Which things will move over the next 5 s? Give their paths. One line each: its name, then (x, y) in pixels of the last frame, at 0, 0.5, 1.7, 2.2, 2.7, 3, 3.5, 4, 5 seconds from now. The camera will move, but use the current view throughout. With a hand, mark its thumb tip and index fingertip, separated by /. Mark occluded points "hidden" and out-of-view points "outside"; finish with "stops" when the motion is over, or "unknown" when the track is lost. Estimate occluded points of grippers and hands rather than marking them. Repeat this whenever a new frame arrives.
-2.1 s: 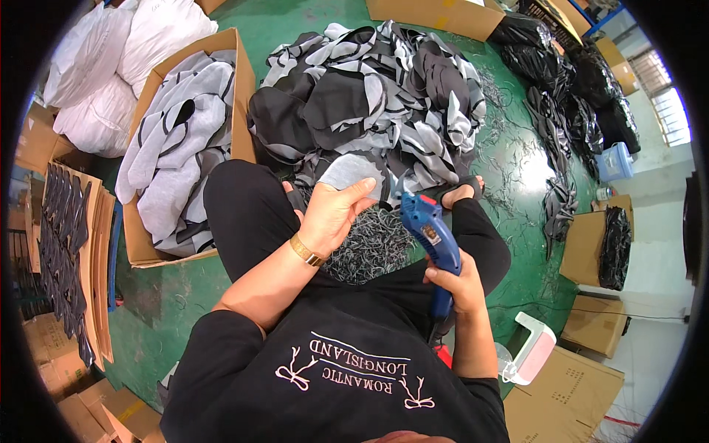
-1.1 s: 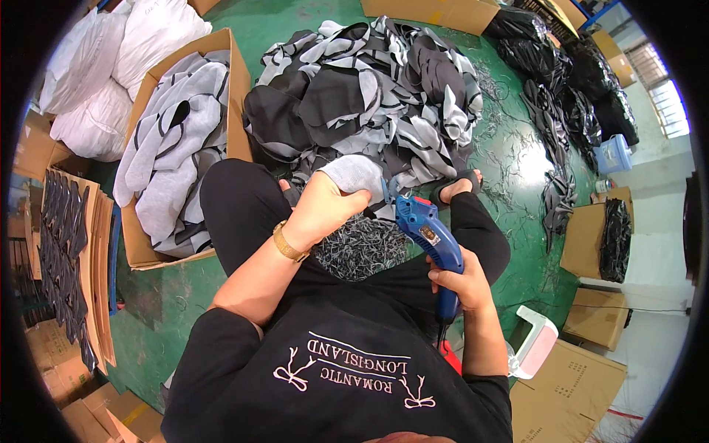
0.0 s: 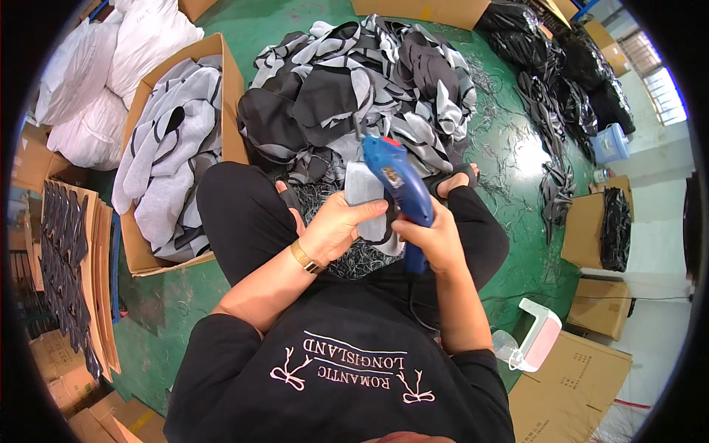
blue electric scissors: (397, 181) (425, 250) (435, 200) (410, 200) (427, 250) (428, 250) (424, 246) (434, 192) (416, 238)
gray fabric piece with black trim: (367, 199) (366, 195) (377, 198) (372, 223) (369, 184) (372, 198) (372, 193) (378, 203) (353, 180)
left hand: (381, 203)/(388, 192) (369, 189)/(379, 178) (384, 211)/(390, 191) (374, 207)/(381, 196) (368, 200)/(375, 180) (368, 204)/(376, 186) (372, 207)/(379, 186) (382, 216)/(390, 196) (357, 186)/(362, 177)
right hand: (397, 228)/(402, 206) (435, 287)/(422, 277) (432, 247)/(426, 230) (411, 246)/(411, 227) (438, 288)/(424, 276) (438, 289)/(425, 275) (431, 288)/(419, 275) (429, 237)/(427, 221) (421, 278)/(419, 258)

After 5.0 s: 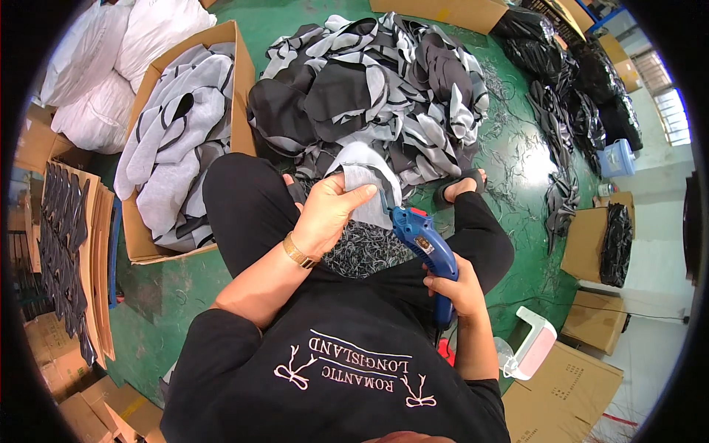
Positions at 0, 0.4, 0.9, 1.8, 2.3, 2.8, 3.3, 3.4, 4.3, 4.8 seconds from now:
blue electric scissors: (425, 243) (425, 240) (427, 240) (430, 236) (472, 185) (486, 173) (475, 168) (475, 169) (454, 168) (419, 175)
gray fabric piece with black trim: (367, 181) (365, 188) (371, 197) (365, 213) (348, 206) (148, 170) (155, 191) (156, 195) (171, 231) (171, 231)
gray fabric piece with black trim: hidden hidden hidden hidden hidden hidden hidden hidden (382, 167) (379, 190)
left hand: (371, 187)/(376, 178) (372, 196)/(376, 185) (375, 208)/(379, 195) (357, 235)/(363, 222) (320, 193)/(331, 165) (132, 176)/(127, 175) (310, 120)/(308, 116) (307, 140)/(305, 136) (361, 143)/(370, 146) (401, 209)/(406, 192)
right hand: (428, 283)/(427, 263) (427, 281)/(425, 260) (434, 281)/(428, 264) (438, 278)/(427, 262) (470, 227)/(457, 212) (482, 207)/(473, 194) (476, 198)/(464, 190) (476, 198)/(464, 192) (447, 203)/(445, 189) (408, 217)/(416, 199)

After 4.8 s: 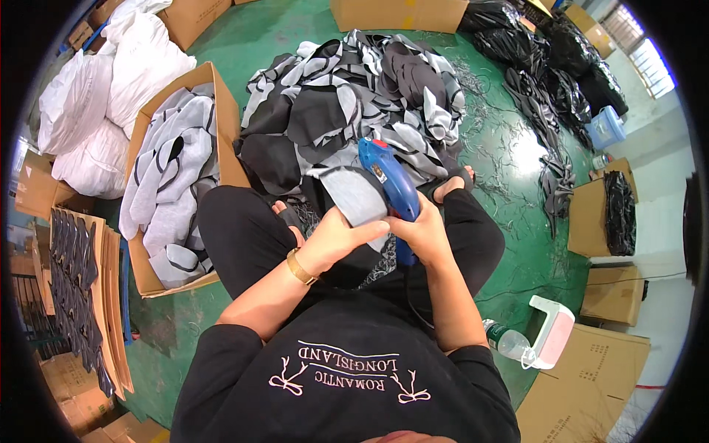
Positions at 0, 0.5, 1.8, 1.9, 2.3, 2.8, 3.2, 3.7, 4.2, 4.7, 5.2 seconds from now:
blue electric scissors: (390, 179) (376, 190) (401, 237) (401, 237) (403, 207) (390, 198) (399, 242) (399, 239) (399, 226) (373, 181) (408, 238)
gray fabric piece with black trim: (352, 199) (335, 203) (314, 192) (314, 192) (336, 206) (330, 201) (314, 188) (321, 195) (332, 209) (347, 221) (336, 209)
left hand: (372, 213)/(379, 197) (349, 206)/(357, 204) (335, 209)/(333, 191) (335, 211)/(333, 193) (346, 225)/(348, 200) (339, 202)/(339, 189) (328, 195)/(328, 185) (333, 203)/(335, 191) (341, 220)/(344, 208) (360, 215)/(364, 197) (337, 177)/(348, 165)
right hand: (386, 221)/(392, 203) (374, 235)/(387, 204) (407, 276)/(405, 257) (407, 276)/(405, 257) (401, 250)/(403, 233) (386, 242)/(390, 221) (407, 282)/(405, 262) (407, 279)/(404, 261) (403, 269)/(401, 249) (370, 229)/(382, 204) (418, 275)/(409, 262)

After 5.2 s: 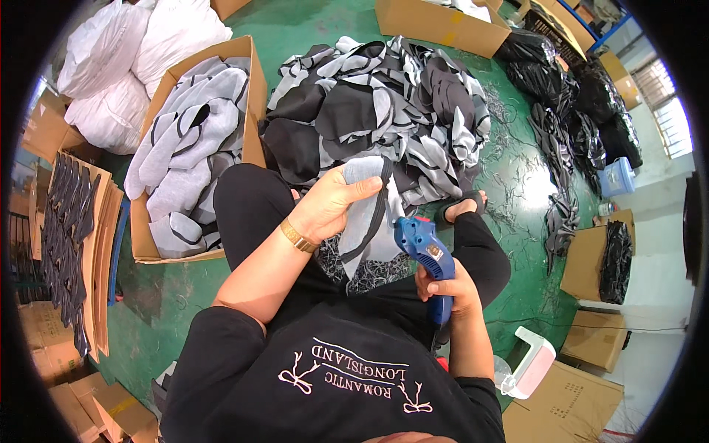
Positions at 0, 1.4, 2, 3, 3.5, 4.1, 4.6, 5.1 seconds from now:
blue electric scissors: (429, 251) (432, 255) (431, 247) (431, 248) (430, 249) (426, 253) (422, 203) (416, 213)
gray fabric piece with black trim: (369, 210) (373, 216) (377, 217) (375, 199) (373, 208) (366, 219) (386, 237) (392, 244)
left hand: (377, 180)/(388, 170) (386, 195)/(387, 178) (393, 215)/(400, 192) (381, 191)/(383, 181) (380, 204)/(380, 187) (364, 228)/(373, 218) (394, 245)/(395, 236) (377, 206)/(393, 209)
right hand: (433, 289)/(424, 275) (437, 296)/(425, 283) (436, 291)/(424, 280) (427, 288)/(430, 273) (428, 289)/(429, 269) (431, 292)/(427, 276) (410, 247)/(421, 228) (410, 259)/(417, 231)

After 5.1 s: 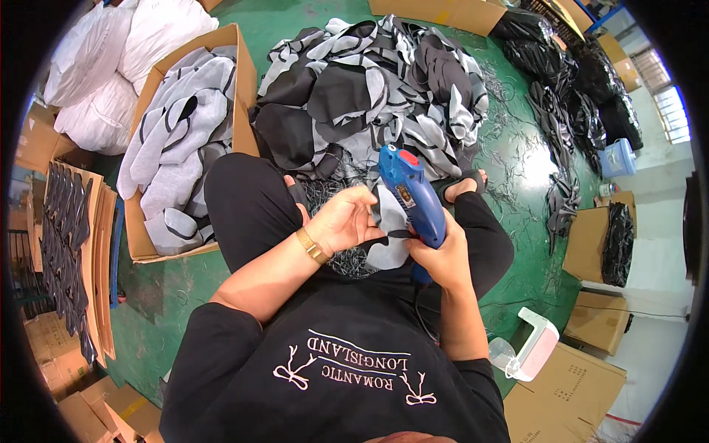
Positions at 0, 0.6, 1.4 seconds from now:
blue electric scissors: (413, 196) (430, 200) (443, 215)
gray fabric piece with black trim: (389, 229) (372, 198) (361, 177)
left hand: (372, 190)/(390, 192) (335, 152)/(365, 157) (373, 175)/(380, 164)
right hand: (408, 244)/(415, 214) (428, 245)/(428, 223) (437, 257)/(438, 234)

